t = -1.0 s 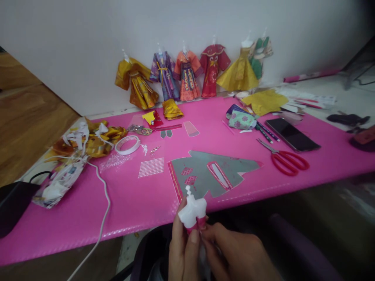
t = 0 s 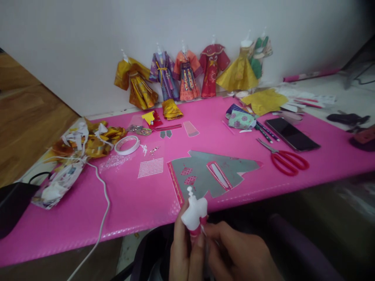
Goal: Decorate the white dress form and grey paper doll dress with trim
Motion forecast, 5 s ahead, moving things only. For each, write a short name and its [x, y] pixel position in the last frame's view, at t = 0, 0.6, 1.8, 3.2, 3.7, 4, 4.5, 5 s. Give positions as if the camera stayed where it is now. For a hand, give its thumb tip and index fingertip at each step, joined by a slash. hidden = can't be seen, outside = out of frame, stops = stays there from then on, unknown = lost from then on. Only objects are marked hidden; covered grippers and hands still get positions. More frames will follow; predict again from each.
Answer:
left hand: [201, 226]/[189, 205] [192, 231]/[196, 212] [191, 224]/[197, 218] [191, 219]/[191, 208] [205, 230]/[203, 211] [204, 229]/[203, 233] [198, 230]/[204, 218] [193, 221]/[195, 206]

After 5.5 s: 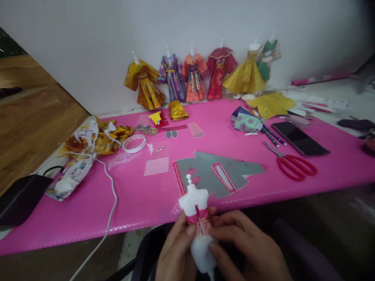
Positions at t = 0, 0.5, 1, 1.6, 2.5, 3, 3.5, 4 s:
white dress form with pink bodice: [198, 221] [207, 227] [204, 221] [200, 218] [205, 243] [211, 252] [212, 249] [210, 254]
left hand: [198, 223]/[197, 202] [212, 231]/[203, 202] [204, 224]/[202, 202] [194, 220]/[194, 201] [208, 240]/[195, 204] [219, 257]/[205, 220] [215, 261]/[206, 223] [214, 264]/[203, 241]
right hand: [214, 247]/[206, 239] [219, 235]/[222, 250] [218, 231]/[216, 243] [203, 255]/[203, 223] [225, 246]/[214, 221] [216, 256]/[213, 229] [224, 280]/[215, 226] [224, 271]/[214, 237]

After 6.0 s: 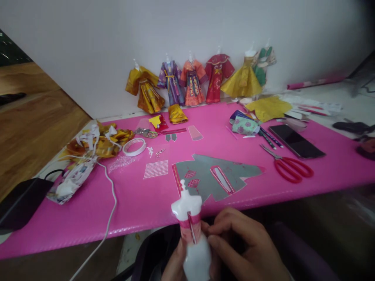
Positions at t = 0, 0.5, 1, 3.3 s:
white dress form with pink bodice: [191, 228] [199, 231] [196, 227] [215, 230]
right hand: [209, 237]/[210, 244] [202, 244]/[217, 250] [200, 232]/[216, 248] [214, 225]/[211, 200]

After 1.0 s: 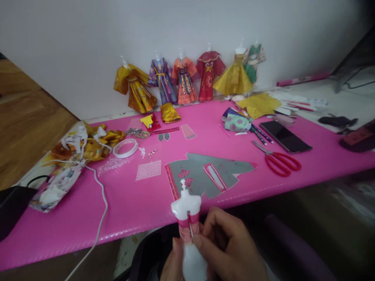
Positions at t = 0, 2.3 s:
white dress form with pink bodice: [189, 227] [207, 229]
right hand: [192, 232]/[208, 247] [206, 224]/[204, 199]

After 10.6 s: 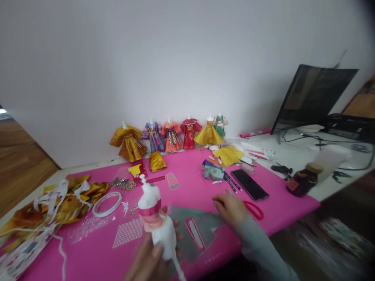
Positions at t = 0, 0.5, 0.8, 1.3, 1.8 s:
white dress form with pink bodice: hidden [178, 145] [183, 144] [186, 145] [186, 143]
small white stick: [217, 183] [216, 182] [215, 182] [214, 181] [210, 186]
right hand: [214, 201]/[212, 200] [205, 174]/[205, 172] unknown

